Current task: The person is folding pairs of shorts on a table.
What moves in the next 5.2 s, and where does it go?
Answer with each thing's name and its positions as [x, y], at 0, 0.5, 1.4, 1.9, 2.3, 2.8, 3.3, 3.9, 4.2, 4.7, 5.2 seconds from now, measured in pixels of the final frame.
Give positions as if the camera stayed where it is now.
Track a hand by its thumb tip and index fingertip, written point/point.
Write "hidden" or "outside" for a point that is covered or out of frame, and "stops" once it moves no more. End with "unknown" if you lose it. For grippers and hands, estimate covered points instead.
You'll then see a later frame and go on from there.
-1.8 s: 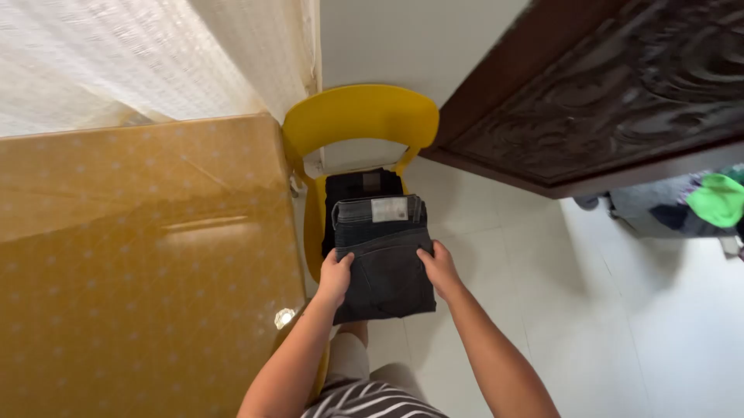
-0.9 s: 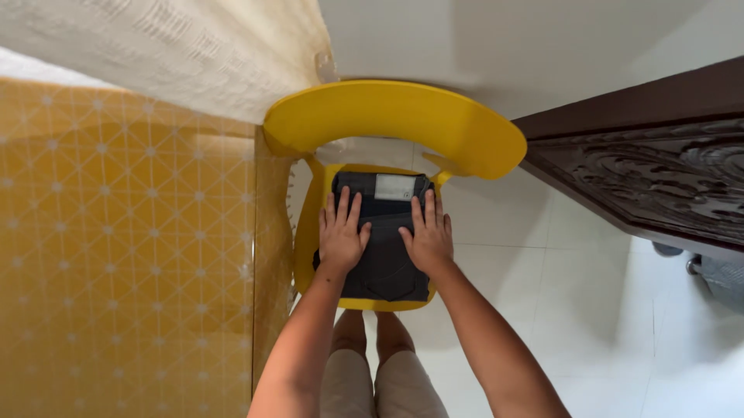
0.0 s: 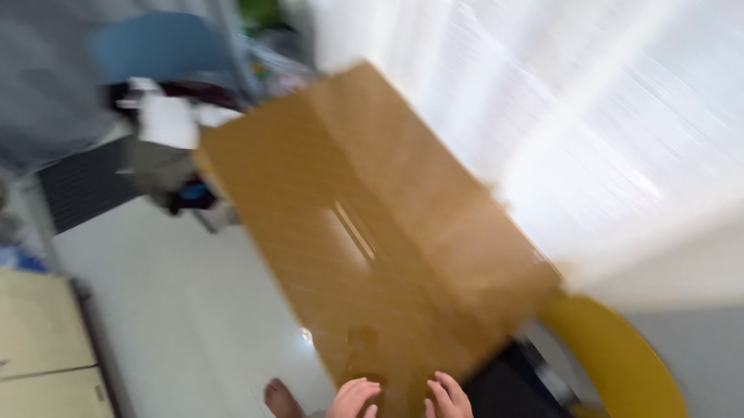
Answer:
olive khaki shorts: [165, 145] [165, 145] [215, 138] [215, 130] [162, 67] [241, 171] [277, 164] [332, 179] [326, 164] [307, 174] [328, 142]
left hand: [375, 403]/[376, 388] [186, 306]/[187, 296] [197, 146]/[181, 136] [189, 123]/[187, 125] [169, 114]/[172, 108] [203, 211]/[221, 208] [288, 116]/[293, 106] [298, 246]/[312, 249] [317, 201]/[313, 214] [338, 119]/[345, 129] [306, 131]/[319, 113]
right hand: [430, 399]/[432, 383] [282, 288]/[278, 278] [236, 170]/[237, 164] [246, 184]/[250, 179] [268, 155]/[259, 156] [284, 207]/[281, 183] [333, 195]/[322, 194] [364, 230]/[357, 221] [348, 203]/[347, 197] [322, 189]/[327, 181] [334, 182]/[326, 176]

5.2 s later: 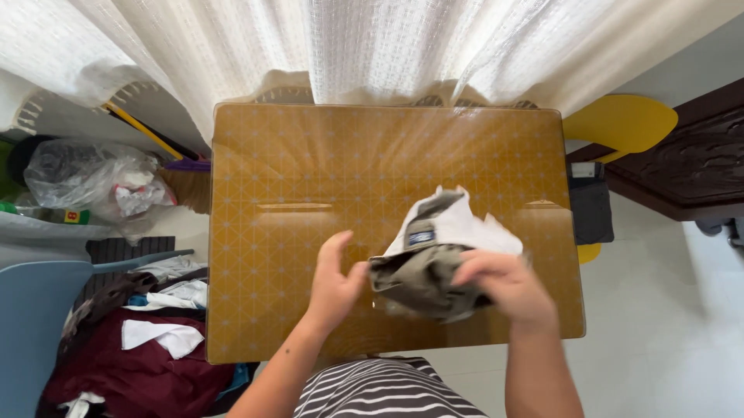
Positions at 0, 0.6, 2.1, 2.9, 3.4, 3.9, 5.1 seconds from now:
olive khaki shorts: [442, 261] [405, 264] [416, 291] [456, 276] [425, 306] [421, 271] [380, 263]
left hand: [364, 265]/[353, 238] [318, 227]/[332, 224] [309, 238]/[329, 233] [472, 392]/[475, 386] [369, 237]/[379, 247] [293, 266]/[313, 266] [249, 272]/[259, 266]
right hand: [472, 280]/[463, 284] [551, 307]/[542, 294] [619, 299]/[611, 289] [399, 302]/[396, 293] [418, 280]/[401, 264] [608, 330]/[593, 322] [541, 286]/[535, 282]

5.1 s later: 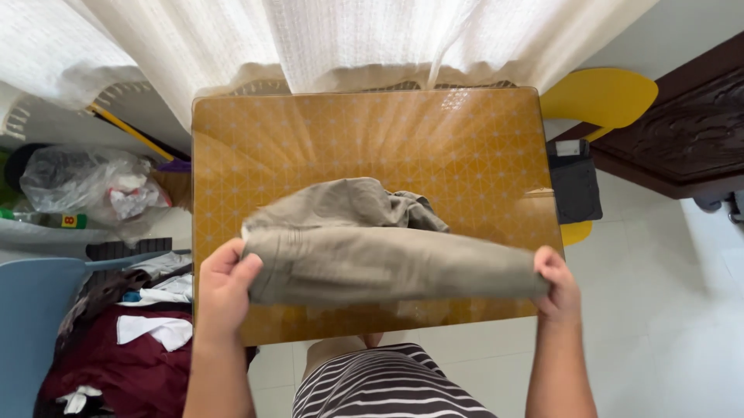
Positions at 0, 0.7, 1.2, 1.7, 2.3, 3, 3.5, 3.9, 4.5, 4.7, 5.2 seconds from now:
olive khaki shorts: [378, 250] [335, 321] [388, 269] [310, 267] [339, 231] [366, 232] [371, 245] [371, 253] [355, 241] [354, 243] [348, 245]
left hand: [249, 256]/[258, 251] [289, 352]/[296, 361] [310, 248]/[296, 236] [232, 191]/[190, 164] [370, 142]/[362, 118] [294, 258]/[292, 261] [296, 331]/[298, 326] [267, 303]/[260, 301] [253, 220]/[240, 221] [265, 224]/[250, 220] [258, 231]/[244, 217]
right hand: [537, 272]/[532, 268] [340, 246]/[284, 231] [398, 216]/[415, 198] [417, 272]/[411, 271] [446, 280]/[449, 279] [453, 245]/[461, 241] [471, 258]/[458, 250] [458, 257]/[463, 257] [448, 203]/[450, 207] [442, 195]/[445, 200] [446, 181]/[455, 178]

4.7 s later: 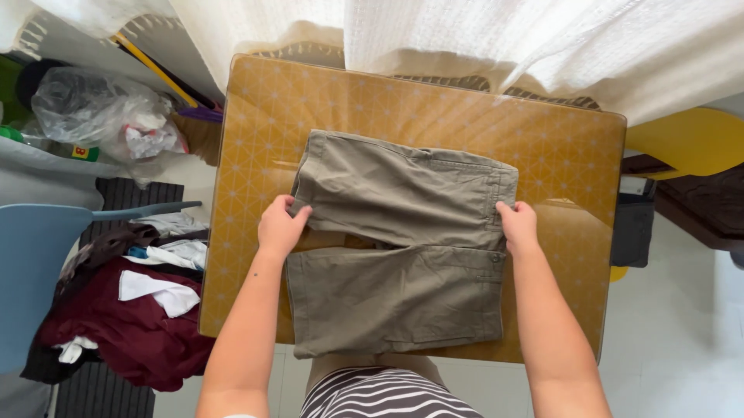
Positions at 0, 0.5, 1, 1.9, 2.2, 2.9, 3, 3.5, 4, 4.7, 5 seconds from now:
olive khaki shorts: [401, 244] [398, 248] [402, 242] [412, 230] [410, 225] [412, 224] [412, 224] [412, 224] [406, 241] [404, 237] [400, 238]
left hand: [307, 207]/[290, 200] [298, 214]/[286, 196] [330, 130]/[321, 133] [347, 148]/[320, 122] [366, 155]/[366, 138] [409, 187]/[410, 152] [402, 208]/[400, 167] [358, 227]/[351, 233] [393, 253]/[381, 251] [355, 254]/[341, 259] [345, 232]/[340, 236]
right hand: [498, 202]/[500, 208] [510, 190]/[521, 189] [493, 165]/[497, 163] [451, 138]/[454, 132] [434, 148]/[431, 142] [423, 158]/[434, 138] [425, 167]/[431, 149] [440, 200]/[442, 177] [383, 217]/[386, 183] [384, 295]/[383, 279] [387, 316]/[386, 301]

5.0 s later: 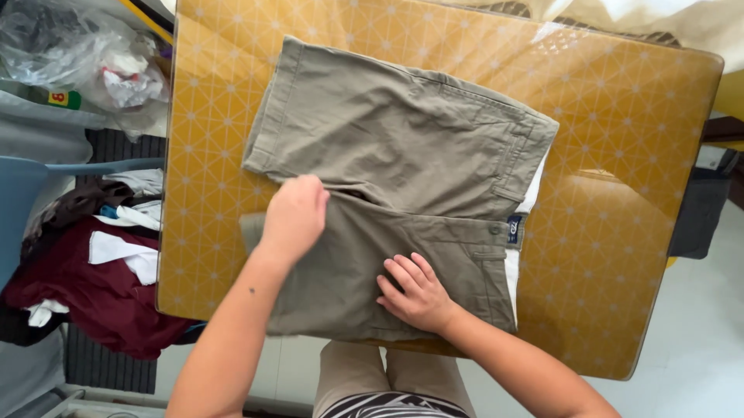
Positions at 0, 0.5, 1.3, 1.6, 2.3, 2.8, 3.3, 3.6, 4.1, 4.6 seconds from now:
olive khaki shorts: [395, 203] [394, 204] [381, 205] [394, 202] [420, 145] [422, 155] [422, 159] [423, 157] [429, 165] [432, 163]
left hand: [329, 197]/[324, 202] [311, 224]/[284, 217] [286, 343]/[296, 308] [253, 301]/[260, 281] [295, 116]/[285, 116] [343, 196]/[347, 199] [387, 222]/[389, 214] [328, 188]/[335, 180] [300, 188]/[310, 191] [344, 66]/[333, 68]
right hand: [382, 296]/[381, 279] [439, 338]/[441, 289] [523, 309]/[509, 294] [579, 292]/[564, 278] [559, 161]/[584, 146] [464, 172]/[479, 133] [464, 172]/[478, 132] [464, 175]/[478, 134] [402, 116]/[410, 92] [396, 91]/[399, 88]

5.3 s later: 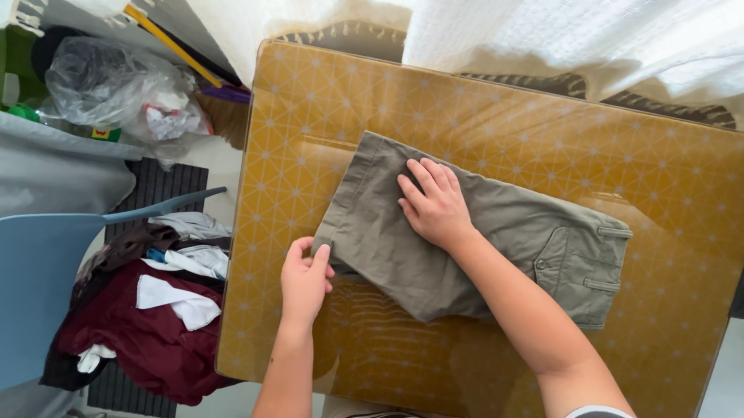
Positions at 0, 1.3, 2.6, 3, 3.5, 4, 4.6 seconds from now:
olive khaki shorts: [467, 240] [450, 232] [444, 286] [441, 292] [441, 298] [451, 281] [448, 281]
left hand: [326, 247]/[322, 243] [369, 263]/[362, 263] [395, 267]/[382, 272] [390, 274]/[386, 279] [406, 286]/[406, 272] [418, 265]/[419, 253] [409, 267]/[408, 252]
right hand: [402, 199]/[401, 178] [492, 181]/[519, 175] [435, 163]/[427, 160] [425, 178]/[425, 172] [528, 231]/[526, 223] [575, 263]/[571, 252] [564, 238]/[564, 230]

